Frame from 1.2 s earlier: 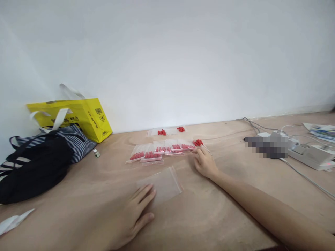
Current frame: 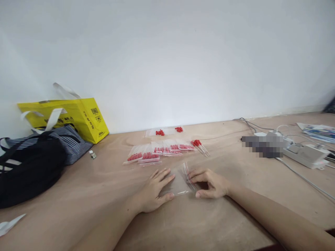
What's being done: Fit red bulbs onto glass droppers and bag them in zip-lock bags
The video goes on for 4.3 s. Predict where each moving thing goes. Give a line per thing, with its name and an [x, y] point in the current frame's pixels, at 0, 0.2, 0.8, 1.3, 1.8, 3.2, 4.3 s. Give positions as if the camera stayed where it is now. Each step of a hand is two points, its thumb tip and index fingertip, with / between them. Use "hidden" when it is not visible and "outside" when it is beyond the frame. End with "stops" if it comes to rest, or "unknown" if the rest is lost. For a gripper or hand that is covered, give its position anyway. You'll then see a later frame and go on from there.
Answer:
glass dropper with red bulb: hidden hidden [202, 145] [202, 142] [199, 162] [180, 181] [180, 181]
glass dropper with red bulb: hidden hidden hidden hidden hidden [199, 148] [204, 163]
left hand: [173, 196]/[176, 176] [173, 195]/[174, 173] [174, 188]/[177, 172] unknown
right hand: [197, 199]/[186, 187] [197, 209]/[183, 192] [199, 146]/[201, 146] [198, 141]/[202, 135] [201, 157]/[202, 154] [197, 154]/[197, 154] [201, 160]/[206, 152]

